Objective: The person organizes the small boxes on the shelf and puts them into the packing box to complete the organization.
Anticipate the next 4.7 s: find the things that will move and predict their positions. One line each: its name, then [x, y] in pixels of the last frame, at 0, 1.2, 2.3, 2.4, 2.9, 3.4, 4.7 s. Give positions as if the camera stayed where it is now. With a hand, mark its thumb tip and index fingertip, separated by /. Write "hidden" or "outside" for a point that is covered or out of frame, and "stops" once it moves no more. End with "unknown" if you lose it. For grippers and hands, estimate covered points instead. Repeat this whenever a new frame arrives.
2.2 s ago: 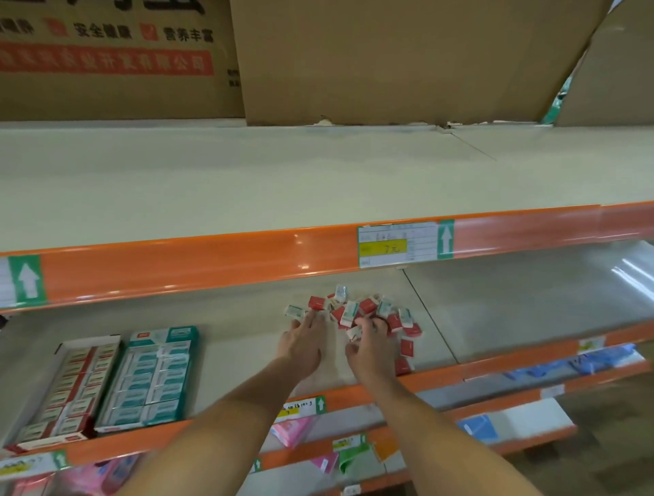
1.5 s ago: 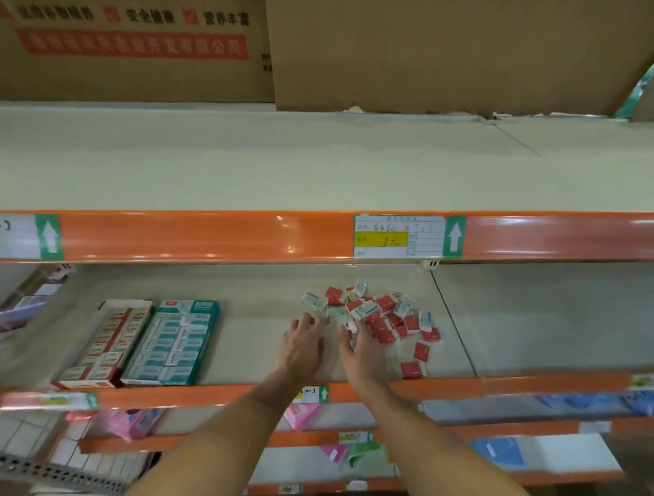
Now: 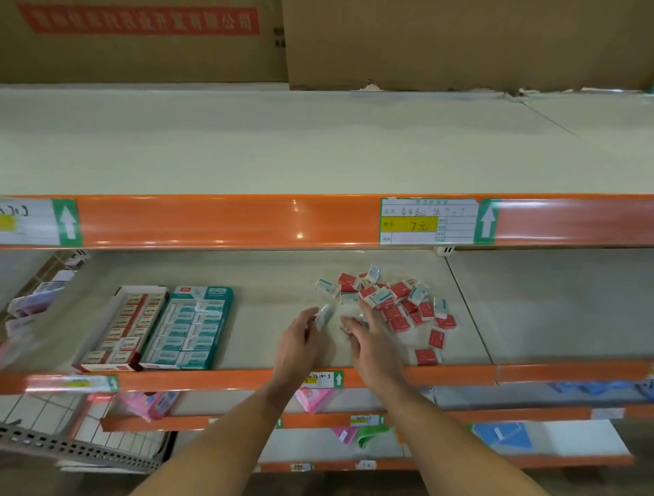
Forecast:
small teal and white box: [324, 316] [324, 336] [230, 320] hidden hidden hidden hidden
small red and white box: [353, 324] [356, 336] [239, 320] [223, 321] [186, 331] [201, 323] [179, 307]
left hand: [314, 321]/[318, 307] [322, 348]/[319, 325] [206, 321]/[210, 320] [190, 319]/[194, 317] [162, 317]/[169, 314] [175, 306]/[183, 295] [145, 288]/[154, 290]
right hand: [351, 333]/[344, 314] [349, 346]/[355, 323] [224, 325]/[239, 313] [211, 326]/[223, 316] [177, 334]/[188, 322] [192, 328]/[198, 313] [169, 309]/[179, 295]

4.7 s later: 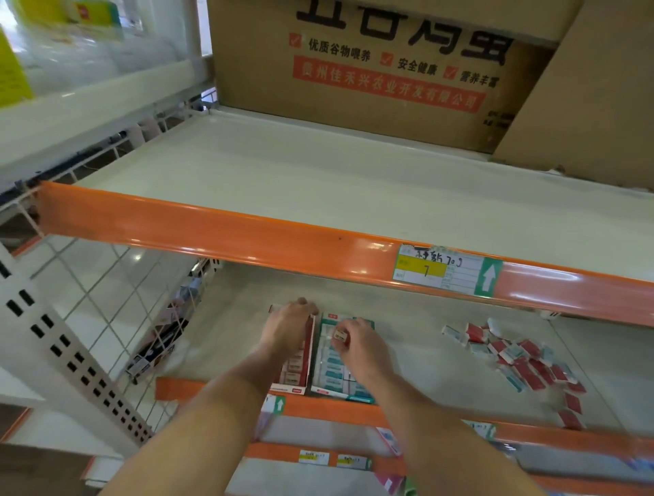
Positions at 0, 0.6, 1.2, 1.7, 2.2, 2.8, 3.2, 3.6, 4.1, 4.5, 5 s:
small red and white box: [340, 335] [278, 345] hidden hidden hidden hidden hidden hidden hidden hidden hidden
small teal and white box: [512, 379] [512, 379] [512, 379] [512, 379] [512, 379] [512, 379] [512, 379] [506, 389] [495, 387] [502, 392] [501, 392]
small red and white box: [530, 377] [530, 377] [530, 377] [530, 377] [530, 377] [530, 377] [525, 369] [511, 387] [522, 380] [510, 380] [514, 383]
left hand: [315, 313]/[317, 315] [269, 331]/[270, 325] [270, 329]/[271, 329] [290, 340]/[295, 334] [398, 371]/[397, 362] [476, 391]/[482, 378] [517, 411]/[526, 379] [518, 406]/[507, 382] [500, 400]/[487, 362] [501, 400]/[492, 383] [495, 395]/[494, 379]
right hand: [333, 336]/[337, 323] [267, 353]/[272, 340] [278, 365]/[270, 349] [333, 358]/[323, 342] [418, 390]/[405, 373] [514, 408]/[501, 384] [528, 409]/[526, 371] [520, 395]/[528, 378] [532, 382]/[534, 375] [525, 388]/[524, 378] [517, 393]/[530, 381]

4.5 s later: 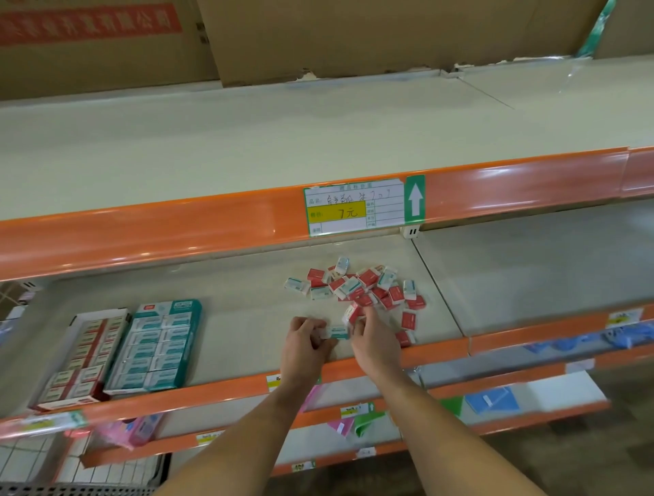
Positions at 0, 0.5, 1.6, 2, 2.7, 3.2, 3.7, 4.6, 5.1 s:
small teal and white box: [337, 331] [334, 332] [326, 334] [281, 330] hidden hidden hidden hidden hidden
small red and white box: [354, 315] [355, 318] [349, 326] [315, 331] [210, 333] [194, 340] [143, 338] hidden hidden
left hand: [333, 340]/[326, 325] [326, 337]/[325, 321] [325, 338]/[325, 322] [275, 336]/[282, 322] [156, 338]/[167, 327] [155, 332]/[163, 316] [89, 326]/[101, 320] [66, 342]/[75, 347] [136, 326]/[150, 316]
right hand: [356, 321]/[359, 310] [347, 329]/[361, 312] [342, 331]/[346, 313] [300, 339]/[308, 327] [189, 340]/[202, 330] [171, 349]/[181, 335] [119, 348]/[128, 332] [88, 353]/[96, 339] [180, 331]/[185, 325]

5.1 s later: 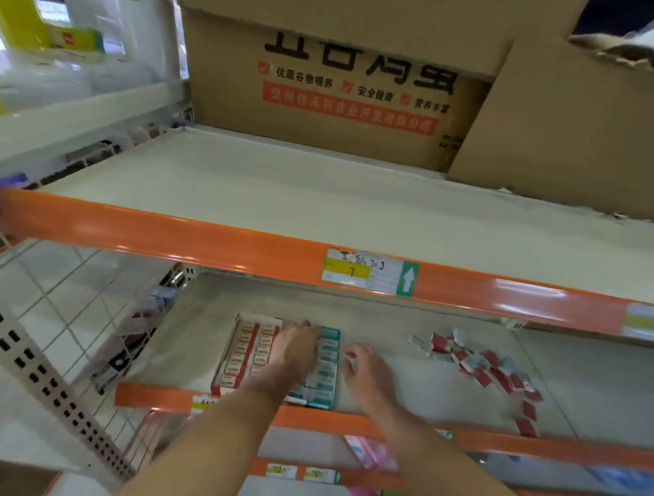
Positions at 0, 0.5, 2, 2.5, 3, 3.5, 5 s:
small teal and white box: [420, 345] [420, 345] [417, 362] [408, 393] [411, 391] [371, 365] hidden
small teal and white box: [442, 357] [442, 357] [448, 392] [441, 395] [438, 393] [398, 374] [328, 371]
left hand: [310, 342]/[317, 336] [394, 372]/[401, 363] [427, 372]/[427, 350] [411, 390]/[413, 370] [416, 388]/[417, 380] [372, 365]/[378, 356] [304, 351]/[306, 350]
right hand: [344, 358]/[344, 353] [428, 385]/[426, 373] [447, 394]/[456, 374] [445, 397]/[454, 377] [445, 394]/[446, 379] [406, 377]/[402, 361] [321, 373]/[328, 358]

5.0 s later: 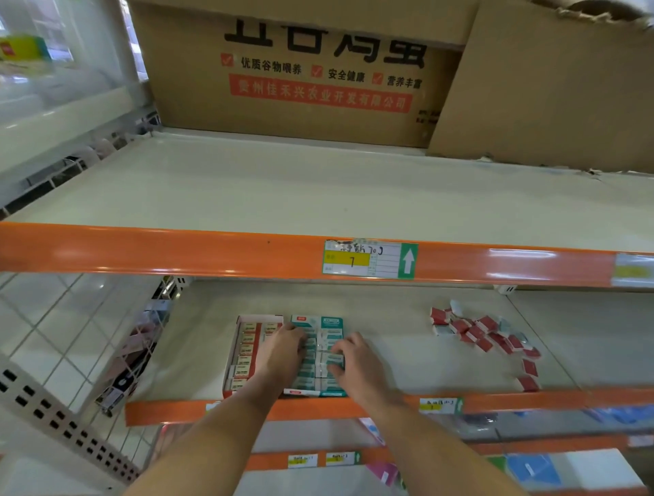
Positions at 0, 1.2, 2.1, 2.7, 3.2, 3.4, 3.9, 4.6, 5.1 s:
small teal and white box: [442, 330] [442, 330] [442, 330] [442, 330] [430, 342] [425, 347] [407, 355] [416, 377] [410, 375]
small red and white box: [460, 325] [460, 325] [460, 325] [460, 325] [455, 330] [442, 339] [454, 352] [444, 365] [439, 373]
left hand: [307, 343]/[309, 343] [299, 335]/[302, 330] [385, 351]/[391, 344] [441, 357]/[447, 333] [440, 349]/[443, 328] [435, 347]/[427, 342] [425, 355]/[414, 338] [418, 376]/[414, 365] [412, 377]/[412, 366]
right hand: [328, 362]/[332, 347] [336, 362]/[334, 332] [401, 359]/[401, 347] [470, 368]/[461, 346] [459, 349]/[446, 332] [450, 355]/[438, 338] [444, 353]/[452, 343] [431, 371]/[442, 353] [432, 377]/[436, 366]

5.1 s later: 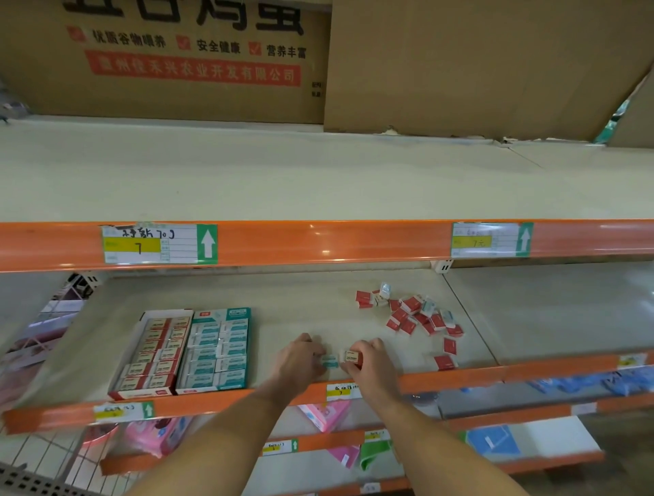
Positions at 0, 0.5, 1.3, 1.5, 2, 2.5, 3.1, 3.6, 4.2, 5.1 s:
small teal and white box: [328, 361] [305, 339] [196, 337] hidden hidden hidden hidden hidden hidden hidden
small red and white box: [352, 357] [330, 342] [233, 339] [226, 340] [231, 343] [211, 342] [160, 340] hidden hidden hidden
left hand: [323, 363]/[326, 352] [299, 344]/[303, 335] [186, 340]/[194, 333] [188, 348]/[187, 349] [200, 348]/[202, 349] [183, 335]/[188, 325] [135, 339]/[139, 334] [106, 345]/[121, 336] [134, 330]/[141, 329] [252, 337]/[258, 333]
right hand: [343, 362]/[350, 350] [324, 346]/[330, 339] [224, 342]/[232, 331] [215, 343]/[224, 333] [220, 345]/[229, 335] [202, 343]/[211, 328] [153, 343]/[159, 327] [139, 355]/[139, 345] [162, 348]/[162, 333] [287, 347]/[283, 336]

